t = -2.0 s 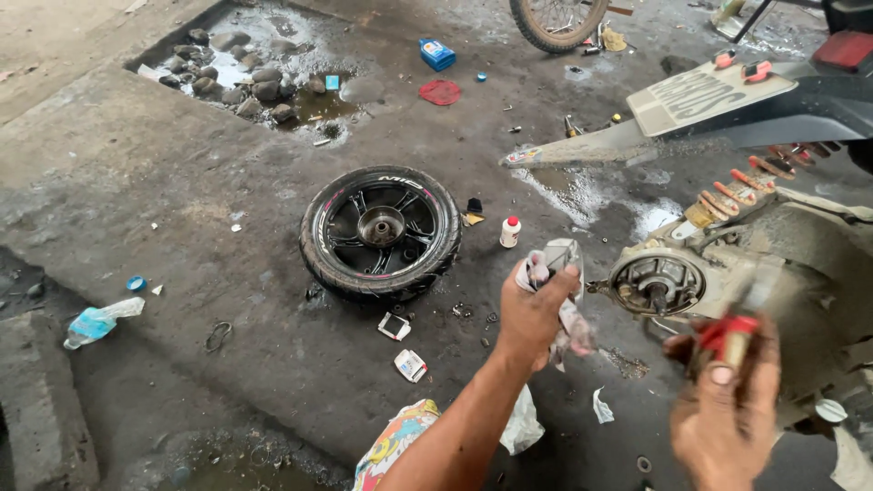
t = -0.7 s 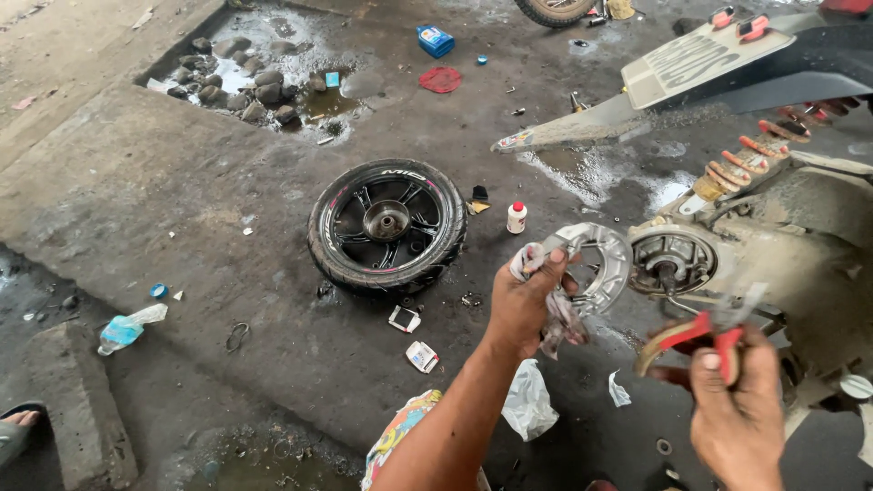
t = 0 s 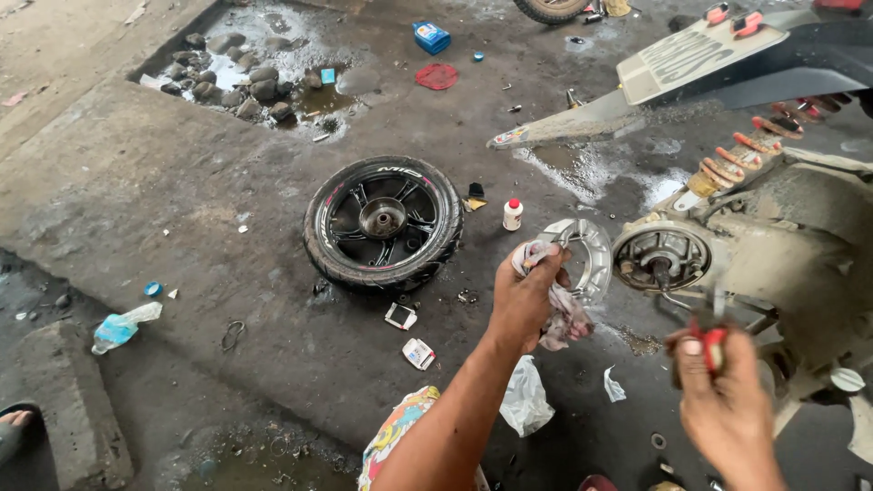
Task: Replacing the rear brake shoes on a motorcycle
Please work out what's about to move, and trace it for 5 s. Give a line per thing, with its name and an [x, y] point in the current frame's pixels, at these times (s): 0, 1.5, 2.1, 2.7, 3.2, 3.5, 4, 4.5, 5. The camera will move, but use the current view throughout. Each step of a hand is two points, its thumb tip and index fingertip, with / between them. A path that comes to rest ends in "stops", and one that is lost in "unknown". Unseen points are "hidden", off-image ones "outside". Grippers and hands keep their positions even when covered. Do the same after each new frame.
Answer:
silver brake shoe pair: [573, 262] [634, 293] [641, 292] [634, 287] [635, 282] [633, 281] [626, 278] [617, 299] [601, 300]
red-handled long-nose pliers: [712, 334] [635, 318] [638, 323] [634, 324] [632, 322] [632, 321] [629, 320] [619, 333] [628, 338]
stained pinkish-white rag: [557, 300] [583, 325] [599, 333] [597, 334] [597, 330] [597, 330] [590, 327] [572, 317] [561, 321]
left hand: [558, 250]/[562, 255] [596, 283]/[608, 274] [611, 289]/[620, 285] [601, 285]/[609, 286] [605, 282]/[610, 286] [600, 282]/[608, 284] [593, 279]/[602, 282] [604, 302]/[599, 280] [576, 280]/[577, 280]
right hand: [686, 350]/[684, 335] [642, 352]/[656, 308] [636, 354]/[647, 308] [627, 359]/[642, 319] [623, 349]/[635, 330] [615, 341]/[634, 322] [612, 330]/[626, 313] [640, 367]/[631, 330] [627, 371]/[626, 367]

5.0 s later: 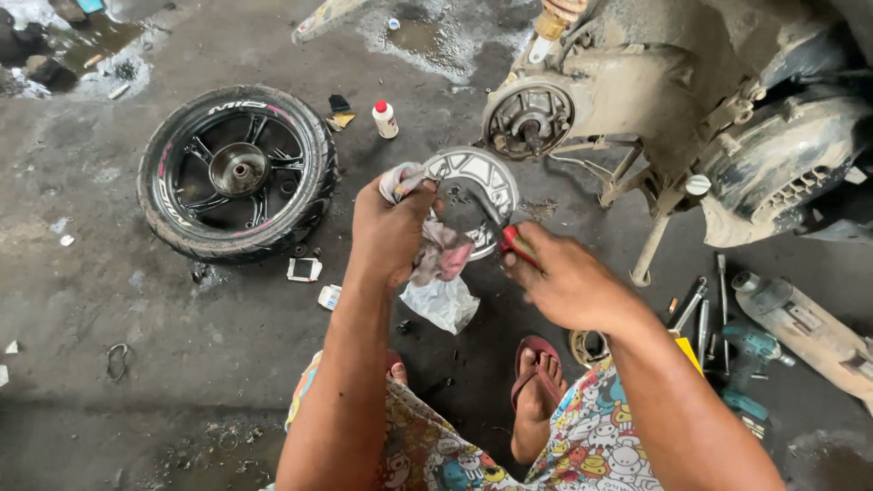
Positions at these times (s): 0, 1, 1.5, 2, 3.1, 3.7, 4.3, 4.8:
silver brake shoe pair: [468, 202] [498, 213] [512, 262] [507, 207] [518, 213] [512, 213] [516, 207] [519, 208]
red-handled long-nose pliers: [505, 232] [543, 198] [590, 191] [551, 225] [541, 233] stops
stained pinkish-white rag: [434, 239] [464, 247] [443, 293] [466, 282] [466, 287] [465, 287] [470, 289] [475, 290]
left hand: [436, 189]/[437, 188] [477, 194]/[477, 163] [490, 257]/[486, 231] [486, 244]/[473, 211] [486, 244]/[483, 223] [486, 240]/[482, 218] [484, 238]/[478, 216] [484, 238]/[482, 206]
right hand: [511, 266]/[511, 260] [509, 213]/[508, 216] [546, 213]/[579, 186] [571, 249]/[572, 211] [552, 256]/[553, 210] [538, 266]/[535, 212] [547, 270]/[541, 211] [549, 269]/[542, 211]

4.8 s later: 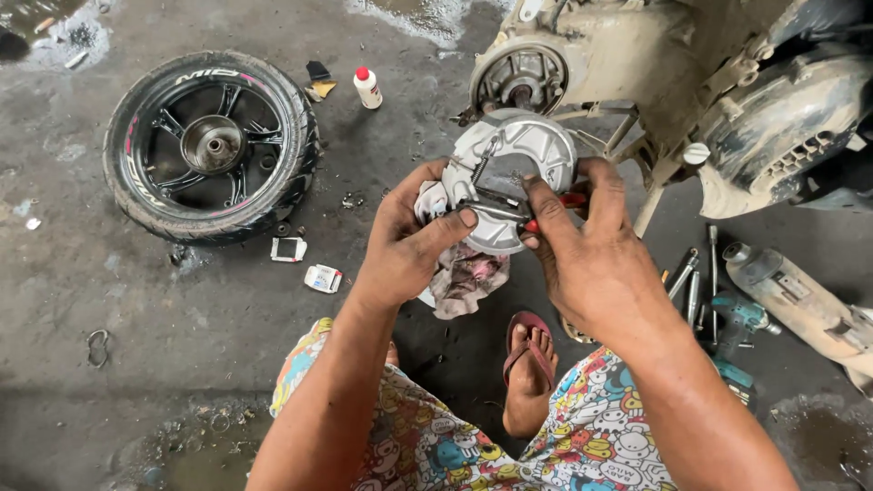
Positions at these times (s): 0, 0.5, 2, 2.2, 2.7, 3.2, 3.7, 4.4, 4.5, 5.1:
silver brake shoe pair: [510, 180] [510, 187] [520, 243] [505, 196] [509, 169] [509, 169] [508, 169] [510, 172] [510, 165] [511, 161]
red-handled long-nose pliers: [529, 213] [528, 218] [611, 175] [650, 148] [521, 210] [526, 206] stops
stained pinkish-white rag: [464, 270] [465, 273] [434, 289] [445, 278] [464, 261] [466, 264] [466, 260] [466, 245] [463, 214] [461, 208]
left hand: [473, 214]/[469, 179] [475, 211]/[471, 183] [501, 251]/[510, 198] [486, 201]/[479, 183] [475, 187]/[468, 163] [482, 190]/[470, 157] [478, 190]/[464, 159] [481, 196]/[476, 164] stops
right hand: [541, 245]/[534, 183] [524, 238]/[528, 181] [561, 206]/[580, 186] [612, 195]/[630, 171] [533, 244]/[544, 196] [528, 238]/[537, 189] [536, 248]/[541, 203] [530, 241]/[536, 194] [527, 236]/[536, 188] [526, 231]/[538, 193]

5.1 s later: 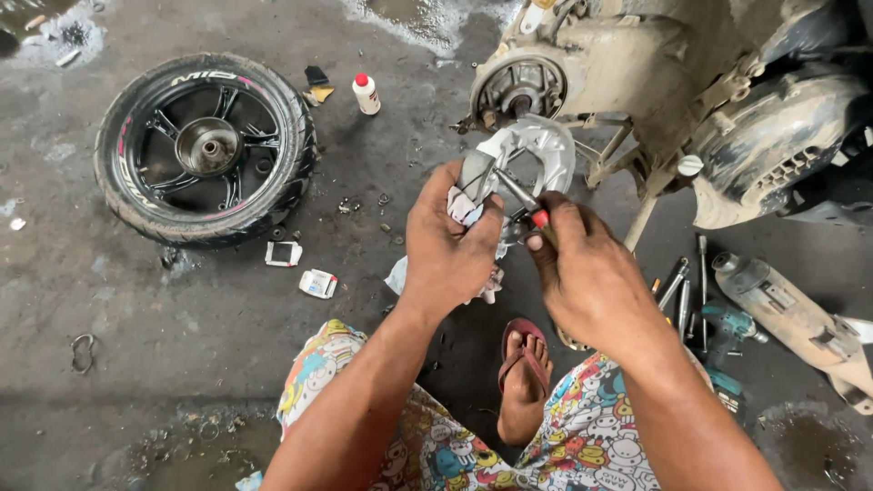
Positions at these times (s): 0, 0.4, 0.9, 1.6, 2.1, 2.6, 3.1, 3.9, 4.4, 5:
silver brake shoe pair: [517, 170] [515, 172] [515, 173] [513, 178] [503, 187] [505, 184] [496, 181] [502, 187] [541, 215] [522, 214]
red-handled long-nose pliers: [533, 211] [531, 214] [527, 214] [522, 212] [518, 217] [514, 225] [517, 221] [520, 225] [646, 172] [559, 249]
stained pinkish-white rag: [467, 215] [463, 214] [463, 213] [466, 220] [465, 220] [468, 218] [481, 285] [483, 290] [464, 290] [457, 299]
left hand: [491, 201]/[486, 175] [485, 204]/[482, 177] [490, 205]/[485, 180] [491, 205]/[486, 183] [484, 211]/[480, 184] [486, 212]/[482, 186] [481, 208]/[473, 184] [485, 207]/[476, 181] [494, 209]/[491, 204] [496, 200]/[492, 201]
right hand: [531, 239]/[542, 202] [532, 245]/[543, 208] [521, 243]/[543, 221] [531, 251]/[537, 212] [506, 250]/[516, 230] [514, 262]/[515, 227] [505, 246]/[512, 229] [546, 285]/[536, 224] [583, 215]/[626, 188] [558, 298]/[559, 280]

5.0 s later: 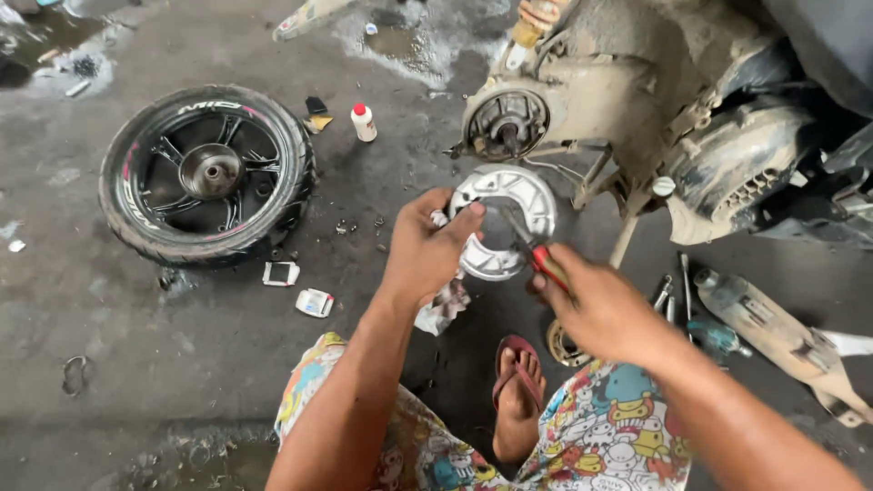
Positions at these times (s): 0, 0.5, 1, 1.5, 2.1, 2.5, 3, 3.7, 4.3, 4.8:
silver brake shoe pair: [502, 221] [510, 236] [513, 244] [513, 248] [520, 255] [520, 255] [513, 254] [484, 207] [445, 181] [516, 249]
red-handled long-nose pliers: [536, 252] [531, 256] [538, 265] [537, 263] [543, 268] [549, 270] [541, 270] [495, 320] [495, 320] hidden
stained pinkish-white rag: [445, 300] [447, 312] [450, 318] [450, 322] [454, 326] [454, 326] [451, 326] [437, 277] [517, 291] [568, 219]
left hand: [479, 209]/[476, 210] [484, 220]/[484, 232] [494, 224]/[486, 254] [491, 228]/[489, 249] [496, 233]/[497, 255] [496, 236]/[494, 252] [496, 236]/[489, 250] [440, 164]/[454, 200] [421, 163]/[428, 171] [586, 307]/[552, 259]
right hand: [537, 297]/[538, 281] [537, 284]/[532, 258] [550, 287]/[555, 254] [553, 292]/[559, 260] [555, 298]/[555, 263] [551, 295]/[538, 276] [535, 289]/[536, 288] [506, 290]/[522, 302] [556, 292]/[549, 258] [595, 244]/[575, 261]

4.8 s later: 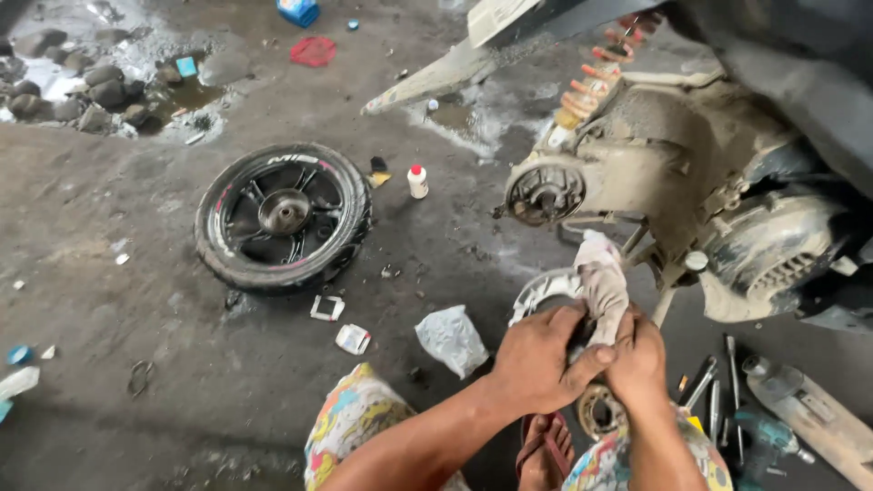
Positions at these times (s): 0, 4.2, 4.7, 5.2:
silver brake shoe pair: [548, 300] [494, 294] [503, 275] [502, 219]
left hand: [607, 356]/[581, 314] [477, 268]/[502, 215] [483, 198]/[488, 227] [506, 164]/[489, 185]

